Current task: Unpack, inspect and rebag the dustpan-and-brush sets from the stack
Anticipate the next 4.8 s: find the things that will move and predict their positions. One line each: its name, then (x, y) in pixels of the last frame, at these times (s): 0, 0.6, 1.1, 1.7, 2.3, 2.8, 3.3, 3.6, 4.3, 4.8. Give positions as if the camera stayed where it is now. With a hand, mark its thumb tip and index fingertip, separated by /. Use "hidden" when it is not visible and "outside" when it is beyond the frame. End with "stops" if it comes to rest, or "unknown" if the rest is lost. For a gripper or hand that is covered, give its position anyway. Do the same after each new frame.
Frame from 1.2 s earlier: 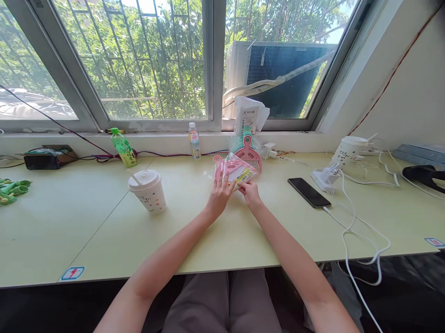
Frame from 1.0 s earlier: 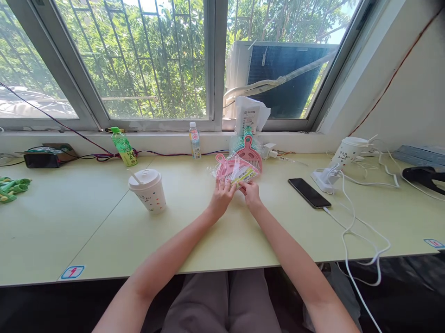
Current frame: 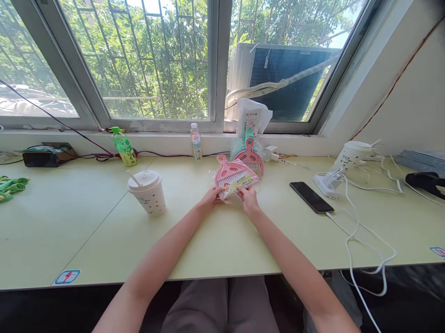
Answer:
bagged pink dustpan-and-brush set: (233, 177) (224, 179) (225, 183) (230, 181) (204, 169) (200, 166) (190, 172) stops
pink dustpan: (250, 160) (250, 160) (250, 160) (250, 160) (250, 160) (247, 159) (228, 182) (220, 179) (226, 190) (231, 201)
pink hand brush: (250, 162) (250, 162) (250, 162) (250, 162) (250, 162) (248, 160) (228, 182) (218, 180) (224, 190) (230, 201)
printed label card: (251, 173) (251, 173) (251, 173) (251, 173) (251, 173) (245, 169) (233, 196) (227, 191) (238, 196) (248, 201)
clear plastic bag: (251, 161) (251, 161) (251, 161) (251, 161) (251, 161) (248, 160) (230, 185) (222, 183) (224, 190) (209, 197)
left hand: (226, 188)/(229, 187) (211, 186)/(215, 180) (217, 190)/(221, 177) (224, 189)/(212, 169) (193, 173)/(189, 163) (194, 166)/(198, 159) (222, 181)/(224, 174) (216, 181)/(213, 173) (206, 177)/(209, 180) (216, 185)/(216, 187)
right hand: (237, 184)/(240, 182) (246, 183)/(242, 171) (243, 181)/(240, 179) (244, 181)/(246, 175) (254, 176)/(255, 172) (260, 170)/(260, 173) (246, 182)/(246, 184) (239, 185)/(239, 188) (239, 188)/(243, 183) (247, 192)/(245, 183)

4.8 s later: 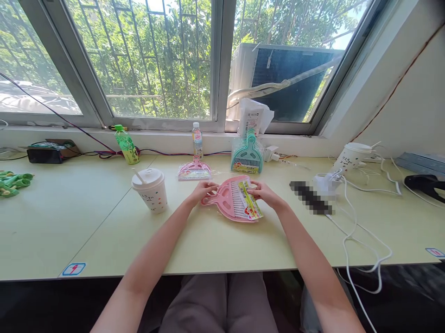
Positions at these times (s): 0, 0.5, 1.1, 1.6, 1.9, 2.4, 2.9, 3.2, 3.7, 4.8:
pink dustpan: (233, 200) (249, 176) (227, 189) (233, 205) (233, 205) (223, 197) (225, 198) (251, 201) (249, 202) (237, 204)
pink hand brush: (232, 199) (249, 175) (227, 190) (233, 204) (243, 200) (266, 202) (263, 201) (269, 186) (250, 202) (236, 204)
printed label card: (250, 200) (259, 183) (305, 175) hidden hidden hidden hidden hidden hidden hidden
clear plastic bag: (211, 195) (197, 175) (181, 172) stops
left hand: (218, 184)/(218, 186) (203, 176)/(196, 167) (214, 180)/(218, 184) (228, 188)/(232, 193) (226, 185)/(231, 187) (209, 183)/(210, 188) (211, 185)/(209, 195) (229, 197)/(229, 200) (225, 199)/(233, 194) (237, 192)/(236, 187)
right hand: (248, 191)/(245, 182) (261, 179)/(265, 175) (295, 172)/(281, 176) (232, 193)/(234, 195) (241, 186)/(241, 188) (262, 190)/(266, 193) (259, 193)/(264, 194) (268, 184)/(269, 183) (240, 197)/(239, 196) (234, 188)/(238, 190)

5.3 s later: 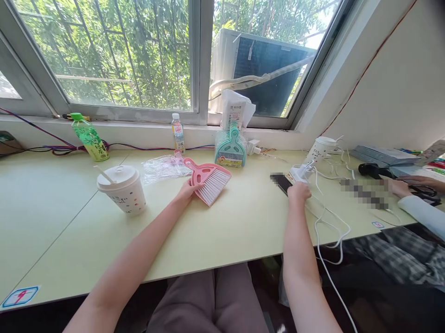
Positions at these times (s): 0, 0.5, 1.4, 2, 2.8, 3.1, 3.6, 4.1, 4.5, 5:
pink dustpan: (210, 180) (208, 182) (210, 177) (214, 179) (215, 184) (209, 186) (219, 172) (217, 173) (216, 173) (221, 174)
pink hand brush: (210, 182) (208, 184) (208, 176) (213, 178) (214, 183) (208, 184) (217, 170) (215, 170) (215, 171) (220, 172)
printed label card: (298, 176) (252, 155) (216, 184) (221, 183) (223, 187) (217, 188) (226, 177) (222, 179) (221, 183) (224, 185)
clear plastic bag: (161, 169) (161, 169) (161, 169) (165, 170) (174, 172) (184, 170) (195, 160) (214, 171) (215, 174) (220, 176)
left hand: (206, 184)/(203, 177) (203, 181)/(202, 174) (209, 188)/(205, 171) (175, 182)/(182, 178) (182, 179)/(183, 182) (192, 177)/(195, 176) (187, 166)/(184, 161) (207, 177)/(211, 173) (215, 186)/(211, 177) (216, 189)/(213, 176)
right hand: (294, 187)/(294, 185) (253, 167)/(249, 164) (221, 182)/(220, 178) (225, 184)/(226, 179) (227, 186)/(226, 182) (222, 187)/(220, 181) (228, 180)/(229, 175) (225, 181)/(228, 178) (224, 182)/(227, 180) (232, 175)/(233, 178)

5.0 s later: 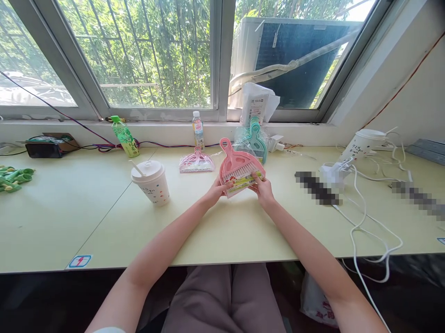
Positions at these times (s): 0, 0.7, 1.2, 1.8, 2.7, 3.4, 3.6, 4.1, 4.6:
pink dustpan: (240, 170) (235, 168) (237, 169) (234, 168) (231, 176) (226, 165) (203, 154) (195, 160) (195, 160)
pink hand brush: (239, 168) (234, 165) (237, 166) (233, 165) (230, 174) (226, 163) (203, 153) (196, 158) (195, 158)
printed label card: (243, 181) (240, 175) (242, 176) (237, 174) (233, 181) (225, 172) (203, 161) (197, 165) (195, 166)
clear plastic bag: (240, 172) (235, 170) (237, 172) (235, 173) (231, 178) (225, 167) (203, 156) (195, 162) (195, 161)
left hand: (235, 184)/(231, 172) (232, 181)/(231, 170) (232, 178)/(230, 171) (227, 178)/(223, 169) (223, 185)/(227, 181) (211, 170)/(207, 163) (191, 165)/(181, 159) (198, 175)/(199, 168) (198, 176)/(199, 169)
right hand: (252, 171)/(253, 174) (246, 176)/(247, 174) (248, 176)/(250, 172) (252, 174)/(249, 182) (247, 179)/(247, 176) (238, 176)/(244, 172) (217, 164)/(221, 160) (232, 150)/(238, 146) (262, 156)/(263, 159)

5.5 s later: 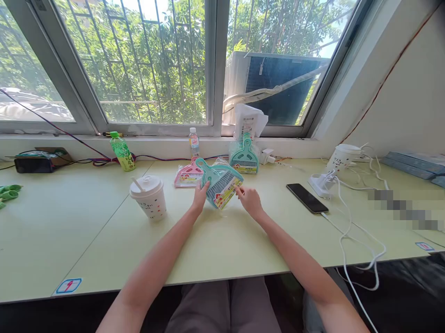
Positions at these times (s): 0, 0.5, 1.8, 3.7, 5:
teal dustpan: (221, 181) (231, 181) (260, 170) (234, 199) (244, 205)
teal hand brush: (220, 180) (230, 180) (259, 169) hidden (267, 196)
printed label card: (227, 191) (239, 189) (267, 176) (319, 187) (319, 187)
clear plastic bag: (222, 183) (232, 184) (191, 176) (180, 194) (180, 194)
left hand: (210, 180)/(209, 177) (214, 183)/(221, 183) (177, 177)/(168, 175) (224, 191)/(227, 185) (230, 202)/(226, 212)
right hand: (236, 187)/(239, 197) (241, 185)/(245, 185) (269, 174)/(276, 176) unknown

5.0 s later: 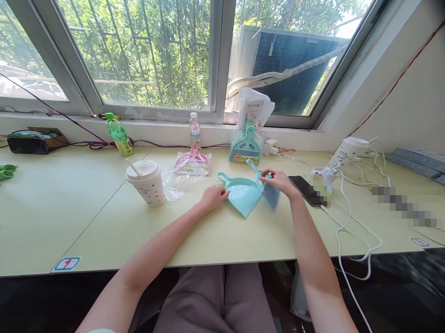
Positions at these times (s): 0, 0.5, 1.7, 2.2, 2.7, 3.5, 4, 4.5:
teal dustpan: (243, 194) (247, 198) (239, 192) (229, 183) (232, 185) (229, 182) (224, 174) (227, 172)
teal hand brush: (267, 187) (250, 198) (238, 192) (230, 184) (232, 186) (228, 181) (223, 172) (227, 171)
printed label card: (321, 180) (321, 180) (321, 180) (321, 180) (321, 180) (235, 188) (230, 178) (235, 178)
left hand: (229, 191)/(224, 201) (222, 189)/(231, 188) (236, 189)/(220, 170) (224, 181)/(222, 175) (226, 183)/(224, 175) (228, 186)/(224, 177) (221, 180)/(217, 168) (225, 178)/(218, 167)
right hand: (260, 179)/(262, 179) (237, 191)/(239, 190) (234, 180)/(235, 182) (326, 187)/(331, 186) (328, 190)/(331, 188) (243, 179)/(240, 179) (235, 180)/(233, 180) (237, 179)/(237, 178)

